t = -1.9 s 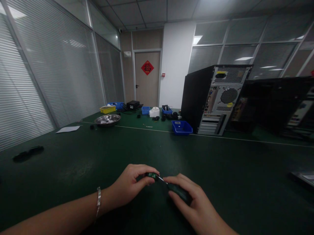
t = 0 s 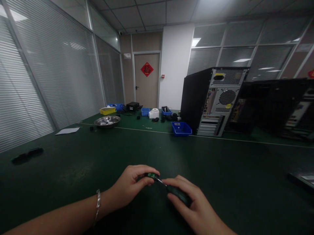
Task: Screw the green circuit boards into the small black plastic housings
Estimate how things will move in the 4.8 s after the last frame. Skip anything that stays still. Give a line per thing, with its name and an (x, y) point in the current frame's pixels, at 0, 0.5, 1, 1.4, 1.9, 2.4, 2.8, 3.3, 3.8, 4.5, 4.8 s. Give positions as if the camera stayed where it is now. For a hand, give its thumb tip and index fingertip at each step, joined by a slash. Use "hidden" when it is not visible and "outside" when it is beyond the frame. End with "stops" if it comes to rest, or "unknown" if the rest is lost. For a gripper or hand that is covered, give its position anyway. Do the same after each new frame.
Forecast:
small black plastic housing: (151, 176) (153, 178) (151, 172) (151, 173) (152, 180) (151, 170) (150, 166) (149, 165) (149, 166) (155, 173) (156, 176)
small green circuit board: (152, 176) (154, 178) (150, 173) (151, 176) (152, 180) (151, 174) (150, 169) (149, 164) (148, 167) (154, 175) (154, 177)
left hand: (154, 180)/(160, 176) (157, 186)/(161, 179) (153, 181)/(158, 170) (153, 178)/(156, 166) (155, 184)/(155, 175) (152, 171)/(153, 165) (148, 166)/(154, 157) (151, 169)/(156, 161) (149, 167)/(155, 168) (154, 175)/(160, 169) (155, 178)/(156, 177)

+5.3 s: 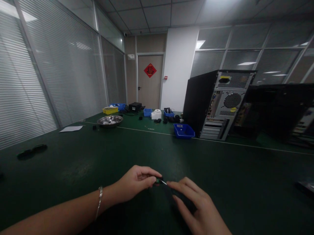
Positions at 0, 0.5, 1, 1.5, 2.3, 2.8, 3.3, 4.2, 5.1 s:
small black plastic housing: (158, 180) (157, 183) (157, 185) (158, 177) (156, 207) (159, 187) (153, 175) (156, 180) (156, 181)
small green circuit board: (158, 181) (156, 183) (156, 185) (158, 177) (159, 184) (161, 189) (155, 177) (154, 178) (156, 181)
left hand: (157, 182)/(162, 180) (157, 179)/(163, 182) (157, 181)/(163, 183) (156, 175)/(159, 176) (162, 202)/(169, 194) (161, 197)/(165, 181) (155, 180)/(159, 174) (157, 185)/(160, 179) (157, 187)/(160, 179)
right hand: (175, 199)/(164, 188) (174, 197)/(164, 190) (173, 200)/(163, 191) (174, 193)/(168, 183) (175, 193)/(168, 185) (176, 191)/(167, 179) (173, 189)/(165, 178) (172, 194)/(162, 182) (172, 195)/(162, 183)

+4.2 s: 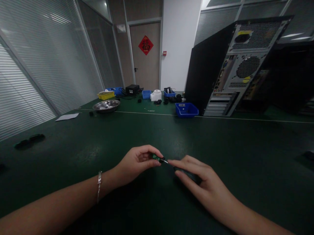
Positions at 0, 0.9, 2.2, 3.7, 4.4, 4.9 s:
green-handled screwdriver: (182, 172) (182, 172) (182, 173) (183, 170) (184, 173) (181, 179)
small black plastic housing: (158, 159) (158, 161) (157, 161) (157, 184) (160, 180) (160, 170)
small green circuit board: (156, 157) (158, 160) (157, 161) (173, 179) stops
left hand: (160, 164)/(162, 157) (160, 166)/(163, 158) (161, 167)/(163, 159) (164, 213)/(167, 179) (164, 209)/(165, 175) (159, 183)/(168, 167)
right hand: (177, 172)/(165, 160) (176, 172)/(165, 162) (175, 173)/(164, 162) (177, 170)/(168, 160) (178, 176)/(178, 178) (177, 187)/(172, 181)

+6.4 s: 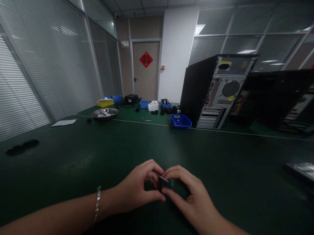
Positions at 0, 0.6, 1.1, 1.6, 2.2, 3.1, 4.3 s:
green-handled screwdriver: (174, 185) (172, 188) (175, 187) (180, 174) (180, 176) (175, 179) (173, 181)
small black plastic housing: (161, 185) (162, 187) (157, 169) (142, 153) (108, 133) (151, 161) (153, 168)
small green circuit board: (164, 190) (163, 189) (156, 168) hidden hidden (149, 162) (152, 167)
left hand: (167, 204)/(166, 180) (165, 202)/(167, 178) (157, 175)/(160, 164) (142, 149)/(147, 143) (108, 133)/(111, 128) (152, 160)/(156, 159) (155, 169)/(159, 166)
right hand: (165, 189)/(163, 185) (163, 194)/(162, 189) (166, 192)/(161, 179) (172, 176)/(168, 171) (172, 178)/(167, 172) (170, 181)/(164, 165) (168, 182)/(158, 169)

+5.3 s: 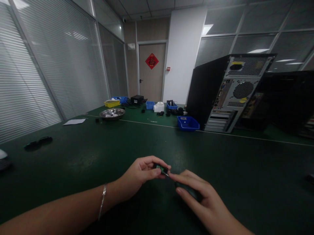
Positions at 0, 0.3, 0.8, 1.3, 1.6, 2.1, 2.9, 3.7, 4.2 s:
green-handled screwdriver: (183, 187) (184, 185) (185, 183) (184, 185) (184, 185) (184, 185) (185, 181) (178, 219) (177, 224)
small black plastic housing: (162, 170) (155, 162) (164, 168) (163, 171) (163, 171) (163, 171) (160, 193) (164, 195) (160, 180)
small green circuit board: (161, 169) (162, 169) (163, 168) (163, 171) (163, 171) (162, 170) (164, 194) (162, 207) (161, 216)
left hand: (163, 171)/(167, 166) (159, 166)/(158, 157) (162, 164)/(167, 164) (163, 168)/(168, 168) (162, 168)/(168, 168) (162, 168)/(169, 168) (167, 186)/(170, 194) (162, 217)/(171, 190) (163, 194)/(171, 177)
right hand: (176, 187)/(165, 175) (178, 186)/(168, 174) (179, 183)/(169, 170) (177, 185)/(167, 172) (177, 184)/(167, 171) (177, 184)/(167, 173) (180, 181)/(171, 168) (174, 226)/(162, 220) (176, 230)/(162, 222)

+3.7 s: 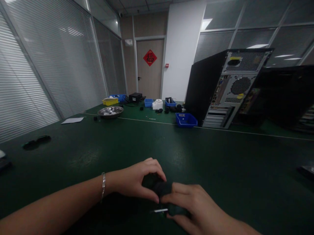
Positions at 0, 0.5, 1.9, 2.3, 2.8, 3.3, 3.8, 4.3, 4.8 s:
green-handled screwdriver: (175, 210) (174, 215) (180, 187) (180, 187) (181, 185) (181, 185) (181, 184) (183, 185) (182, 189)
small black plastic housing: (161, 189) (158, 175) (165, 183) (165, 184) (166, 184) (166, 184) (166, 183) (159, 164) (114, 130)
small green circuit board: (160, 200) (159, 208) (168, 188) (169, 189) (168, 189) (167, 188) (168, 185) (159, 165) hidden
left hand: (159, 209)/(168, 184) (161, 188)/(169, 172) (167, 199)/(174, 180) (168, 198)/(174, 182) (168, 197)/(176, 183) (170, 197)/(177, 184) (170, 195)/(177, 183) (160, 169)/(163, 161) (114, 129)/(117, 125)
right hand: (171, 217)/(159, 212) (173, 220)/(160, 213) (174, 190)/(171, 196) (174, 189)/(171, 194) (173, 186)/(173, 192) (172, 187)/(173, 192) (172, 186)/(172, 192) (173, 187)/(173, 191) (172, 192)/(172, 195)

